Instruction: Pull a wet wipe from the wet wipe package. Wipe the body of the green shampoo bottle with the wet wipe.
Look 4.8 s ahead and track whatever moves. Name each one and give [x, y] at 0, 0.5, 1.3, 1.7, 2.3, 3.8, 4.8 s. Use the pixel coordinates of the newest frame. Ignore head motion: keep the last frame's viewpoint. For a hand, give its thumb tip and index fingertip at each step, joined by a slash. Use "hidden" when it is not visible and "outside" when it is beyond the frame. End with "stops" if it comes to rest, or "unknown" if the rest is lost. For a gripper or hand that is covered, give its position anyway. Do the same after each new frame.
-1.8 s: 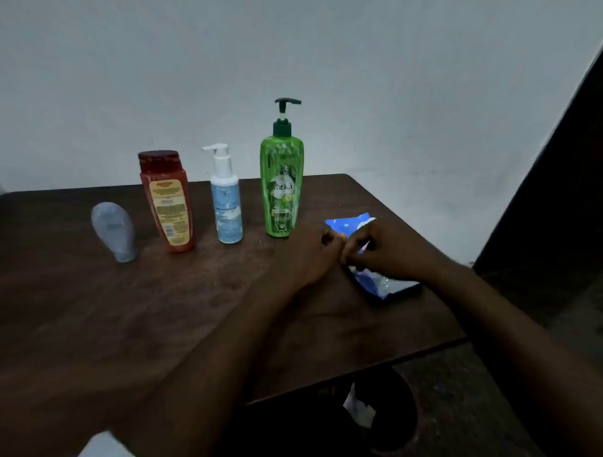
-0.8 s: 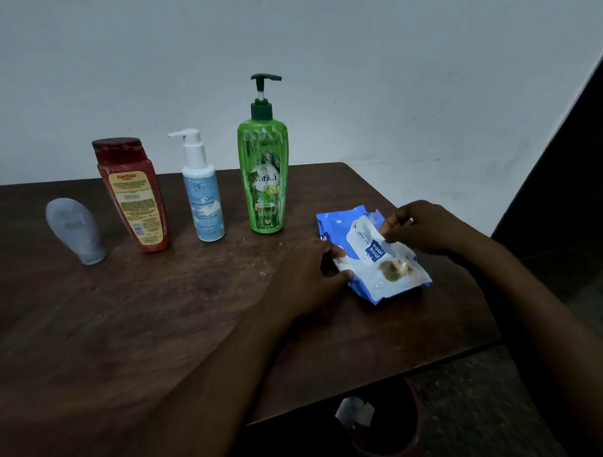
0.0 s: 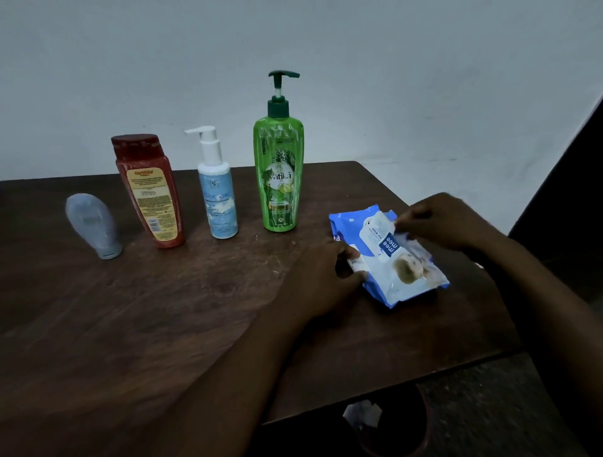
green pump shampoo bottle: [279, 169] [279, 169] [279, 169] [279, 169] [279, 169] [281, 167] [203, 232]
white wet wipe: hidden [376, 194] [294, 244] [253, 257] [233, 273] [260, 257] [255, 239]
left hand: [367, 272]/[358, 251] [361, 263]/[353, 245] [295, 233]/[284, 210] [232, 246]/[229, 222] [209, 259]/[211, 243] [290, 113]/[288, 110] [169, 141]/[176, 155]
right hand: [394, 228]/[397, 235] [391, 182]/[382, 178] [296, 242]/[293, 245] [255, 243]/[253, 238] [241, 258]/[225, 254] [267, 250]/[258, 236] [259, 229]/[252, 210]

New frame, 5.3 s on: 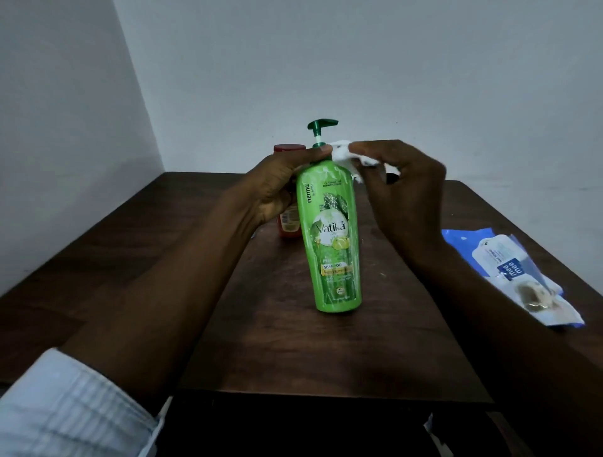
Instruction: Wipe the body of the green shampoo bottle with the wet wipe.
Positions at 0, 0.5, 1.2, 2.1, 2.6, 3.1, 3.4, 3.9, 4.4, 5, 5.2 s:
white wet wipe: [351, 158] [339, 171] [343, 258] [351, 261] [334, 176] [329, 161] [324, 170] [301, 192] [351, 181] [317, 178] [317, 178]
left hand: [330, 155]/[331, 162] [337, 155]/[340, 162] [321, 156]/[325, 159] [324, 157]/[330, 164] [315, 157]/[320, 163] [310, 145]/[323, 152] [316, 146]/[328, 145] [326, 145]/[336, 144] [325, 142]/[335, 142] [322, 148]/[333, 148] [325, 149]/[334, 149]
right hand: [367, 156]/[357, 144] [350, 177]/[345, 162] [355, 268]/[346, 256] [360, 263]/[352, 251] [342, 172]/[337, 163] [346, 165]/[330, 156] [335, 169]/[325, 159] [312, 198]/[301, 188] [352, 168]/[346, 156] [324, 177]/[317, 167] [327, 177]/[318, 166]

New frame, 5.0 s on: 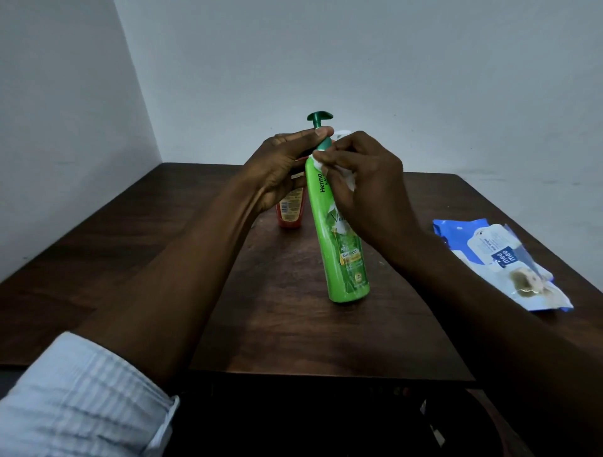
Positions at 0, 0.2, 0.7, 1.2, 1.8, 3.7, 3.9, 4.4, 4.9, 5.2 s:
green pump shampoo bottle: [336, 224] [336, 225] [339, 226] [330, 217] [333, 216] [329, 219] [335, 217] [358, 213] [369, 213] [373, 214]
white wet wipe: [319, 164] [320, 163] [317, 165] [318, 210] [327, 260] [354, 287] [343, 290] [364, 260] [376, 163] [379, 152]
left hand: [325, 134]/[335, 135] [327, 135]/[336, 136] [335, 131]/[344, 134] [324, 136]/[334, 138] [326, 135]/[335, 139] [317, 138]/[326, 138] [327, 137]/[329, 143] [370, 130]/[358, 138] [378, 117]/[377, 131] [374, 124]/[377, 128]
right hand: [327, 163]/[320, 153] [330, 163]/[321, 151] [327, 162]/[313, 153] [331, 232]/[311, 218] [346, 279]/[323, 268] [372, 288]/[359, 281] [359, 297]/[346, 290] [375, 270]/[365, 255] [383, 162]/[381, 153] [387, 147]/[382, 138]

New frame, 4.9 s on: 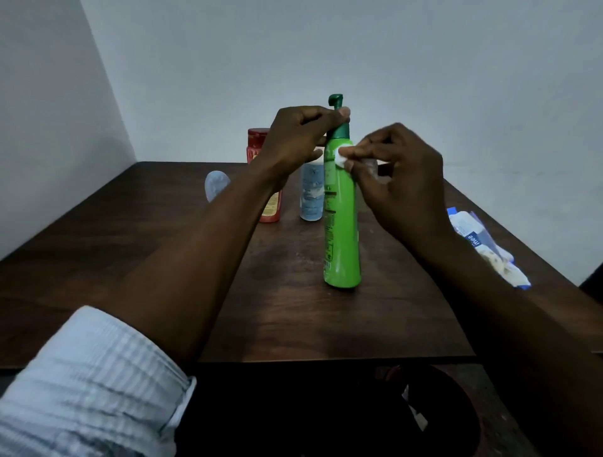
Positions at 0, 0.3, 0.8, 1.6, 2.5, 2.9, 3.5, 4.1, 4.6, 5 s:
green pump shampoo bottle: [341, 205] [345, 206] [352, 204] [351, 203] [351, 203] [357, 205] [358, 204] [360, 209] [363, 210] [360, 200]
white wet wipe: [343, 156] [346, 145] [356, 143] [360, 245] [367, 269] [367, 201] [366, 144] [339, 153] [340, 155] [343, 202]
left hand: [345, 112]/[345, 126] [341, 119]/[345, 123] [353, 124]/[352, 127] [349, 124]/[348, 127] [348, 123]/[353, 128] [362, 119]/[368, 126] [352, 120]/[367, 125] [361, 121]/[363, 129] [369, 120]/[367, 131] [369, 119]/[367, 128]
right hand: [348, 155]/[347, 146] [353, 140]/[348, 132] [372, 146]/[361, 138] [369, 254]/[363, 245] [380, 276]/[370, 268] [377, 206]/[370, 198] [375, 143]/[368, 136] [351, 154]/[341, 148] [345, 157]/[340, 157] [348, 208]/[343, 204]

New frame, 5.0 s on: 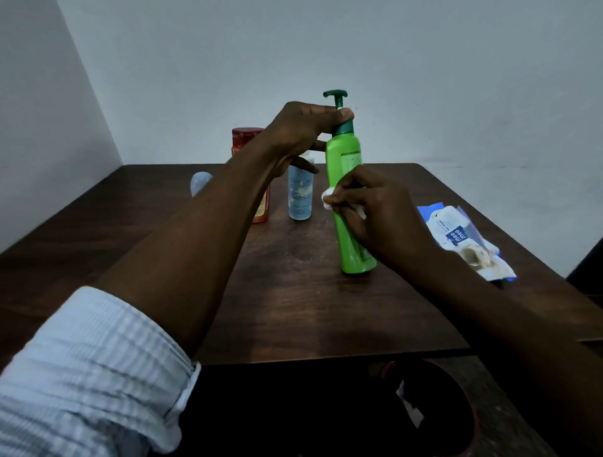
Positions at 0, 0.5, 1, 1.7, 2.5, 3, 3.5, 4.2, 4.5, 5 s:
green pump shampoo bottle: [346, 196] [350, 196] [349, 195] [327, 200] [319, 206] [322, 206] [320, 206] [321, 208] [328, 208] [344, 203]
white wet wipe: [329, 198] [336, 252] [338, 268] [354, 256] [364, 250] [361, 256] [358, 263] [378, 264] [362, 256] [333, 220]
left hand: [352, 114]/[351, 123] [354, 112]/[355, 123] [353, 113]/[353, 124] [300, 125]/[314, 128] [289, 134]/[300, 135] [295, 134]/[301, 138] [289, 136]/[296, 140] [284, 138]/[296, 141] [299, 130]/[307, 133] [339, 121]/[337, 128]
right hand: [334, 204]/[328, 200] [343, 261]/[335, 256] [347, 281]/[336, 272] [363, 266]/[357, 254] [370, 255]/[365, 244] unknown

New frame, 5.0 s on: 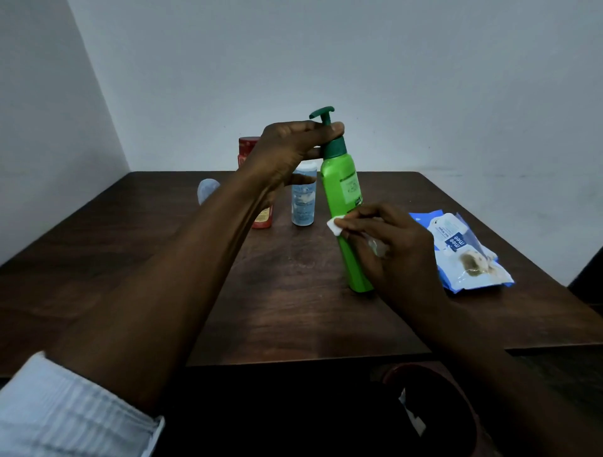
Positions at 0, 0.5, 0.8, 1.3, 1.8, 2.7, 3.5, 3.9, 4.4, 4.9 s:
green pump shampoo bottle: [346, 209] [358, 217] [362, 218] [361, 217] [360, 217] [366, 225] [365, 219] [368, 216] [364, 210] [355, 209]
white wet wipe: [335, 225] [339, 176] [342, 169] [354, 172] [377, 177] hidden [367, 156] [377, 154] [376, 151] [362, 151]
left hand: [341, 131]/[340, 138] [362, 128]/[353, 144] [365, 132]/[360, 145] [362, 129]/[362, 137] [358, 130]/[361, 134] [355, 137]/[373, 138] [377, 132]/[375, 142] [364, 130]/[377, 139] [366, 127]/[378, 136] [368, 124]/[371, 138]
right hand: [349, 232]/[343, 218] [353, 173]/[344, 164] [358, 164]/[348, 163] [367, 172]/[360, 154] [377, 153]/[376, 152] [367, 152]/[372, 175] [380, 162]/[379, 147] [390, 155]/[389, 147] [389, 150]/[389, 144] [373, 152]/[372, 145]

